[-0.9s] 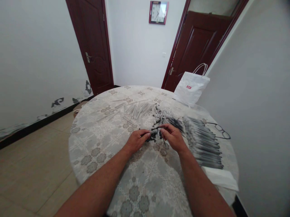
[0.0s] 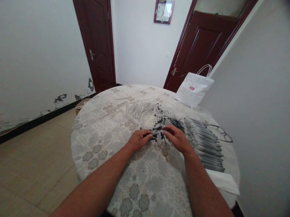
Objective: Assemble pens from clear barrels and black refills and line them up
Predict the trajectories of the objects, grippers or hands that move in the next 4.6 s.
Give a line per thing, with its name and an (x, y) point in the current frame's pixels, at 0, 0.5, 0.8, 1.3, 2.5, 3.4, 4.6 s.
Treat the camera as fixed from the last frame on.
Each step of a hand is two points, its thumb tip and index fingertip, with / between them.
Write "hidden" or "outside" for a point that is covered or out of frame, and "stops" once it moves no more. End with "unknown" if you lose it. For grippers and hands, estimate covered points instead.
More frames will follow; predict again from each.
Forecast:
right hand: (165, 133)/(162, 130) (164, 134)/(162, 131) (163, 134)/(161, 131) (163, 131)/(161, 133) (163, 127)/(162, 126) (160, 132)/(159, 131) (153, 130)/(152, 132)

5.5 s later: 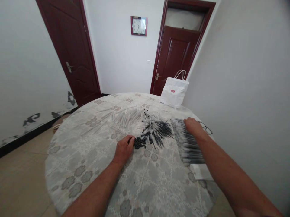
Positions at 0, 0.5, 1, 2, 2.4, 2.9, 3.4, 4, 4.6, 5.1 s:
left hand: (134, 138)/(136, 140) (133, 137)/(135, 139) (132, 137)/(134, 138) (134, 140)/(136, 137) (134, 140)/(136, 137) (134, 140)/(136, 137) (134, 139)/(135, 136) (133, 136)/(133, 130) (146, 134)/(145, 133) (142, 134)/(141, 134)
right hand: (188, 124)/(185, 124) (177, 125)/(174, 124) (151, 130)/(148, 130) (152, 136)/(150, 134) (155, 133)/(153, 131) (150, 137)/(147, 134) (153, 132)/(150, 130) (149, 135)/(145, 132) (165, 127)/(163, 125) (164, 126)/(163, 126)

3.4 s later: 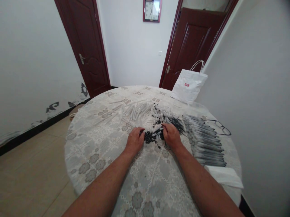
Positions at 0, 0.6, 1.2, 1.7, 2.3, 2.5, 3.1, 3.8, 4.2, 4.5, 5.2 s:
clear pen barrel: hidden hidden (158, 124) (159, 127) (151, 127) (151, 127) (151, 128) (155, 126) (155, 127) (151, 127) (144, 128)
black ink refill: hidden hidden (177, 120) (179, 120) (169, 121) (168, 121) (168, 120) (170, 121) (161, 125) hidden hidden
left hand: (144, 133)/(145, 130) (143, 130)/(143, 124) (157, 129)/(155, 127) (152, 128)/(152, 128) (145, 128)/(144, 128) (145, 128)/(144, 127) (145, 128)/(145, 128) stops
right hand: (164, 128)/(161, 125) (160, 130)/(155, 126) (177, 123)/(175, 121) (176, 122)/(175, 122) (169, 122)/(169, 122) (169, 122)/(169, 122) (169, 122)/(168, 122) (176, 120)/(174, 119) (169, 123)/(165, 121) (164, 127)/(163, 119) (161, 128)/(158, 125)

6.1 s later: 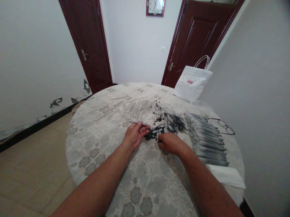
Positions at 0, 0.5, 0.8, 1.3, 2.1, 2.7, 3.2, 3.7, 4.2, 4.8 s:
clear pen barrel: (138, 124) (141, 124) (142, 124) (142, 124) (143, 124) (144, 125) stops
small black pen tip: (159, 140) (152, 127) (152, 126) (152, 126) (153, 127) hidden hidden hidden hidden hidden
left hand: (142, 122)/(141, 124) (145, 123)/(145, 124) (146, 123)/(146, 123) (146, 123)/(145, 123) (147, 124)/(146, 124) stops
right hand: (161, 144)/(161, 144) (153, 129)/(153, 128) (153, 128)/(153, 127) (153, 128)/(153, 126) (154, 128)/(153, 126) (155, 128)/(153, 126) (157, 128)/(155, 131) (156, 129)/(155, 132) (156, 129)/(156, 132) (155, 131)/(155, 129)

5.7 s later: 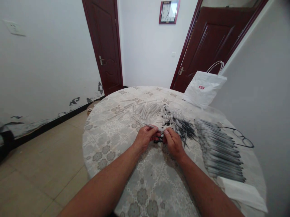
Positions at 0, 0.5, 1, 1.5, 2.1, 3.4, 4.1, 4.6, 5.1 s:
clear pen barrel: (155, 130) (157, 128) (179, 120) (178, 128) (174, 131) (159, 135) (161, 134) (192, 127) (212, 124)
left hand: (158, 128)/(157, 128) (155, 126)/(155, 127) (160, 135)/(161, 133) (163, 138)/(164, 134) (158, 130)/(157, 132) (151, 127)/(151, 129) (156, 129)/(156, 130) (156, 130)/(156, 132) (157, 131)/(157, 133)
right hand: (166, 131)/(165, 138) (167, 130)/(164, 134) (186, 121)/(185, 121) (186, 132)/(184, 129) (191, 131)/(187, 131) (169, 141)/(166, 139) (169, 139)/(167, 138) (200, 132)/(199, 131) (221, 130)/(218, 128)

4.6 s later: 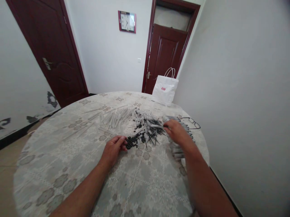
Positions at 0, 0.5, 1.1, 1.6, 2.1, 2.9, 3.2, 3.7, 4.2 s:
clear pen barrel: (158, 126) (174, 119) hidden hidden hidden hidden hidden hidden hidden
left hand: (125, 138)/(127, 139) (127, 138)/(128, 140) (127, 138)/(128, 142) (124, 138)/(126, 140) (121, 136)/(121, 139) (122, 137)/(124, 137) (126, 138)/(128, 138) (128, 139)/(130, 140) (121, 135)/(121, 137)
right hand: (165, 128)/(163, 128) (180, 122)/(178, 121) (176, 121)/(173, 120) (175, 120)/(174, 119) (147, 130)/(143, 130) (140, 130)/(139, 129) (131, 140)/(129, 139) (131, 143)/(129, 144) (158, 134)/(158, 134)

